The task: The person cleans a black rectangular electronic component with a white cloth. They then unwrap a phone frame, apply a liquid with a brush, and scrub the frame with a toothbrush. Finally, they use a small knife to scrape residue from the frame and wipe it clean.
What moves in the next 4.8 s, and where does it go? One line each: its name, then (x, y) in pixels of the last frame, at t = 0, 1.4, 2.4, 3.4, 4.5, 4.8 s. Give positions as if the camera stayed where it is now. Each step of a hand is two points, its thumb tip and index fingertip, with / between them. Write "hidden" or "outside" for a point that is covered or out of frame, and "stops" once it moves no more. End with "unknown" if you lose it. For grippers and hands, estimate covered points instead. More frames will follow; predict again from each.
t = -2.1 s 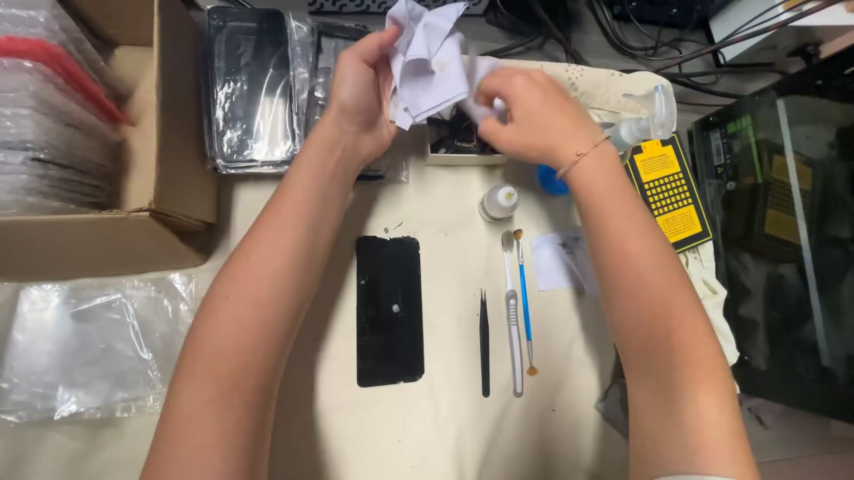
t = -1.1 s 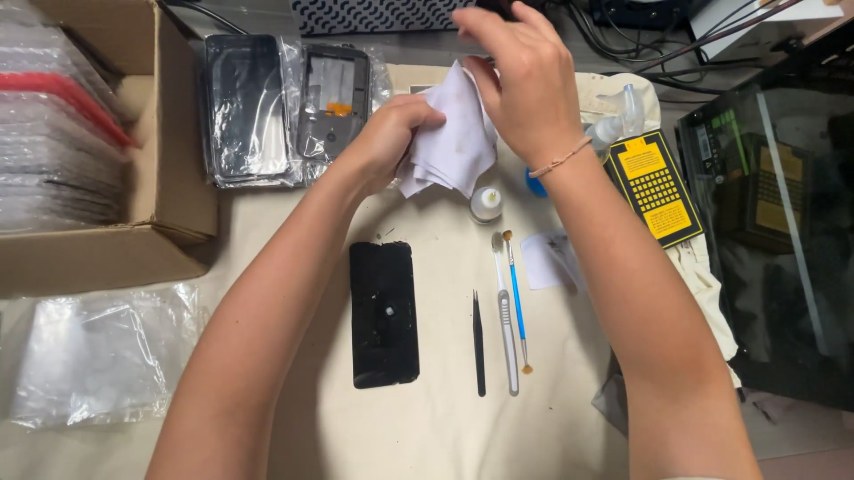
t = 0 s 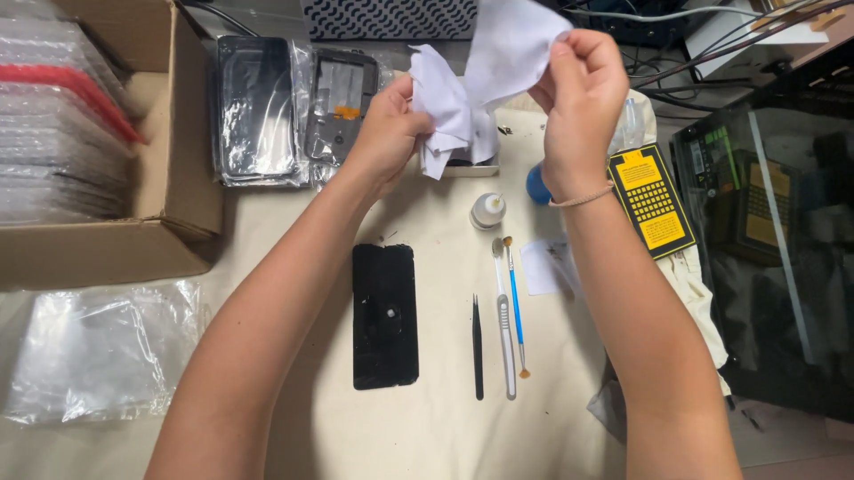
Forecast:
bunch of white cloths: (440, 109) (460, 151) stops
white wiping cloth: (510, 51) (397, 299) (379, 248) (380, 327) (399, 360) (410, 262)
left hand: (429, 129)/(446, 90) (369, 400)/(352, 275) (365, 396)/(346, 271) (365, 396)/(344, 270) (369, 396)/(353, 273) (369, 394)/(353, 274)
right hand: (557, 47)/(560, 50) (398, 325)/(379, 301) (368, 317)/(357, 252) (390, 395)/(359, 333) (408, 431)/(383, 366) (410, 310)/(398, 256)

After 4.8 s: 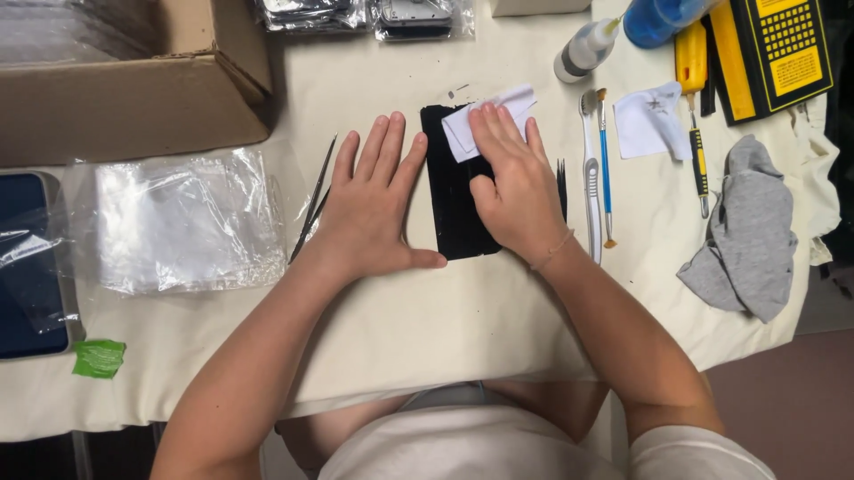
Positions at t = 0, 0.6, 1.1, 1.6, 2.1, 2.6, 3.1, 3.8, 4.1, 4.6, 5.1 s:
white wiping cloth: (487, 120) (504, 129) (504, 132) (471, 113) (487, 134) (488, 237) (487, 178) (487, 268) (575, 230) (641, 114) (667, 128)
black phone screen panel: (460, 181) (460, 181) (460, 181) (460, 181) (460, 181) (460, 181) (460, 181) (460, 181) (480, 207) (465, 211) (476, 189)
clear plastic sleeve: (127, 229) (127, 229) (127, 229) (127, 229) (127, 229) (127, 229) (127, 229) (127, 229) (127, 229) (127, 229) (146, 220)
silver metal tweezers: (312, 203) (312, 203) (312, 203) (312, 203) (312, 203) (312, 203) (312, 203) (312, 203) (348, 218) (334, 233) (306, 239)
right hand: (488, 176)/(472, 113) (499, 194)/(487, 126) (496, 199)/(485, 130) (463, 181)/(447, 114) (485, 203)/(466, 133) (500, 308)/(467, 247) (476, 227)/(468, 172) (478, 304)/(463, 289) (597, 220)/(595, 187) (631, 99)/(665, 104) (437, 211)/(496, 156)

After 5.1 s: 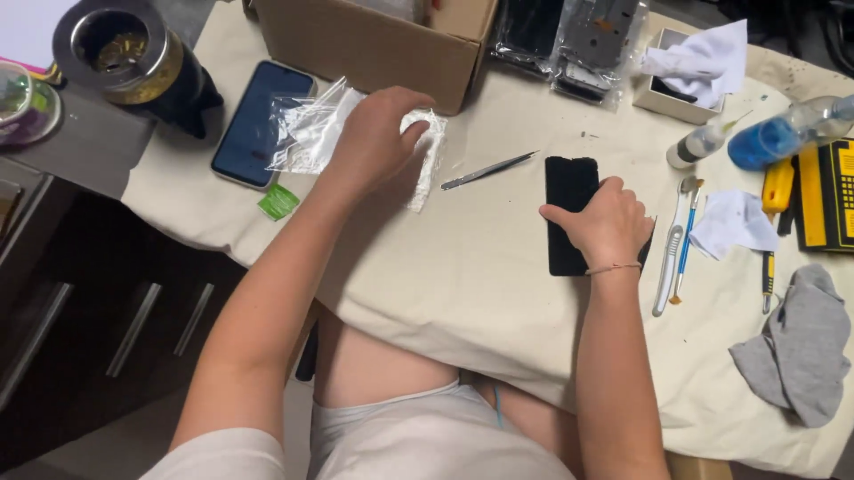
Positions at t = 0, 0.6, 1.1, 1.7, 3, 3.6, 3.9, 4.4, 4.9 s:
black phone screen panel: (574, 216) (600, 209) (768, 86) (676, 94) (671, 102) (671, 97) (627, 100) (630, 156) (634, 145)
clear plastic sleeve: (350, 131) (419, 154) (538, 254) (547, 245) (649, 32) (641, 49) (631, 81) (649, 149) (640, 142)
left hand: (425, 128)/(434, 104) (492, 97)/(473, 95) (563, 147)/(567, 132) (570, 168)/(567, 130) (681, 146)/(671, 89) (678, 102)/(679, 97) (693, 140)/(701, 127) (638, 150)/(655, 137) (654, 122)/(658, 92)
right hand: (546, 211)/(606, 191) (620, 192)/(642, 171) (795, 97)/outside (711, 96)/(758, 84) (765, 114)/(739, 101) (761, 120)/(735, 105) (719, 120)/(693, 112) (674, 157)/(675, 146) (677, 136)/(688, 126)

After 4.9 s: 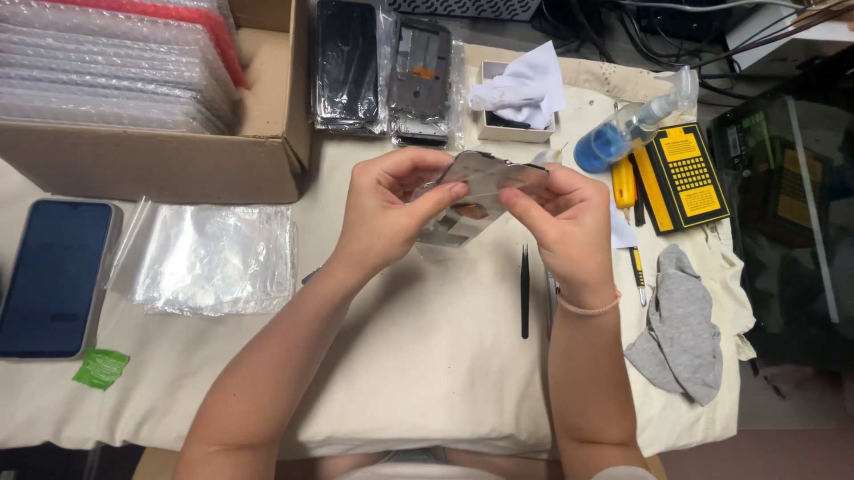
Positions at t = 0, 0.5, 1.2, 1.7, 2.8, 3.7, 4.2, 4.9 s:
black phone screen panel: (474, 197) (458, 202) (462, 214) (475, 221) (476, 219) (341, 48) (333, 58) (339, 59)
clear plastic sleeve: (467, 207) (454, 213) (463, 219) (488, 216) (486, 217) (345, 55) (339, 65) (335, 63)
left hand: (468, 192)/(462, 163) (445, 182)/(448, 169) (445, 210)/(455, 195) (463, 196)/(473, 190) (452, 208)/(469, 159) (415, 260)/(424, 249) (409, 262)/(421, 268) (186, 215)/(239, 222)
right hand: (500, 192)/(507, 180) (488, 189)/(493, 168) (498, 186)/(503, 167) (526, 194)/(542, 157) (491, 237)/(503, 150) (357, 46)/(344, 42) (359, 114)/(341, 92) outside

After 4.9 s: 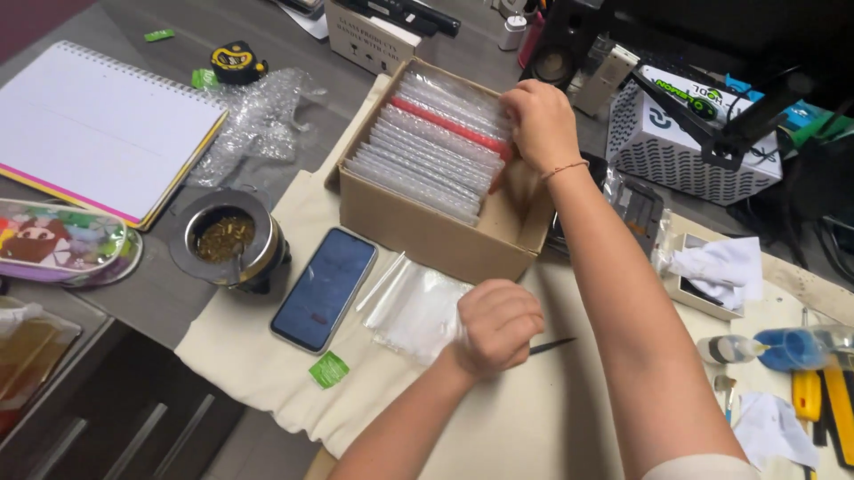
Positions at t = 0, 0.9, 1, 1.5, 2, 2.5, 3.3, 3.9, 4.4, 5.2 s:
grey metal phone frame: hidden (519, 76) (555, 82) (552, 271) (578, 315) (449, 236) (521, 316) (564, 383) (579, 346) (586, 358)
clear plastic sleeve: hidden (523, 62) (560, 70) (551, 237) (579, 312) (457, 223) (571, 268) (599, 391) (616, 359) (628, 368)
bagged dark panel with orange flex cable: hidden (523, 80) (559, 85) (573, 285) (590, 318) (559, 170) (505, 207) stops
left hand: (521, 315)/(537, 328) (530, 313)/(550, 327) (529, 314)/(552, 320) (534, 295)/(539, 283) (586, 323)/(572, 320) (443, 255)/(449, 268) (515, 301)/(511, 307) (538, 390)/(541, 369) (550, 335)/(543, 316) (551, 348)/(548, 328)
right hand: (521, 111)/(502, 108) (588, 52)/(587, 53) (648, 61)/(650, 60) (646, 322)/(659, 323) (599, 351)/(615, 330) (563, 187)/(581, 146) (629, 272)/(572, 258) (676, 389)/(687, 394) (705, 396)/(721, 402) (742, 403)/(755, 397)

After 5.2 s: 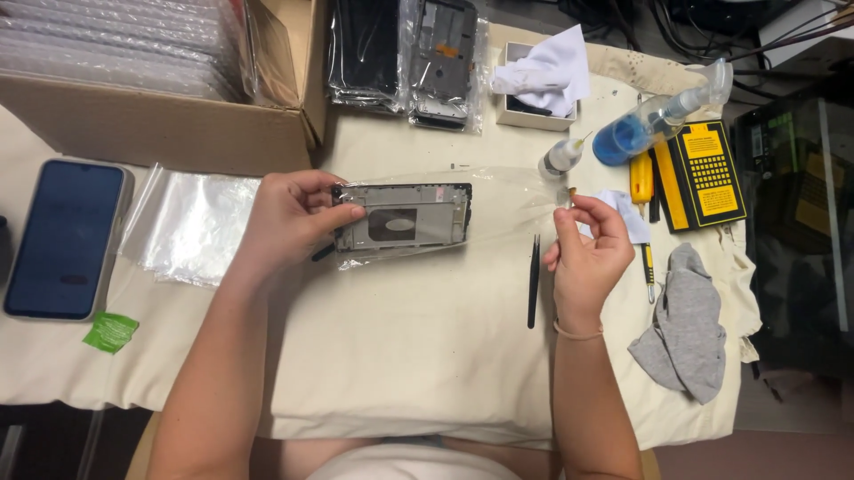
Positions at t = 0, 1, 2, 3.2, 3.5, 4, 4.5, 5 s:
grey metal phone frame: (402, 217) (414, 237) (464, 227) (459, 265) (453, 264) stops
clear plastic sleeve: (447, 213) (429, 242) (305, 223) (235, 232) stops
small needle-tip squeeze bottle: (559, 160) (559, 160) (559, 160) (559, 160) (567, 156) (557, 173) (521, 213) (512, 219)
left hand: (359, 220)/(352, 198) (369, 227)/(365, 205) (264, 222)/(247, 193) (440, 266)/(464, 263) (409, 251)/(442, 228) (433, 317)/(436, 208) (424, 316)/(425, 205) (428, 316)/(427, 206)
right hand: (564, 210)/(576, 200) (513, 263)/(530, 264) (567, 248)/(525, 211) (563, 269)/(544, 250) (543, 159)/(588, 126) (523, 175)/(542, 161) (515, 210)/(519, 198) (523, 217)/(508, 206)

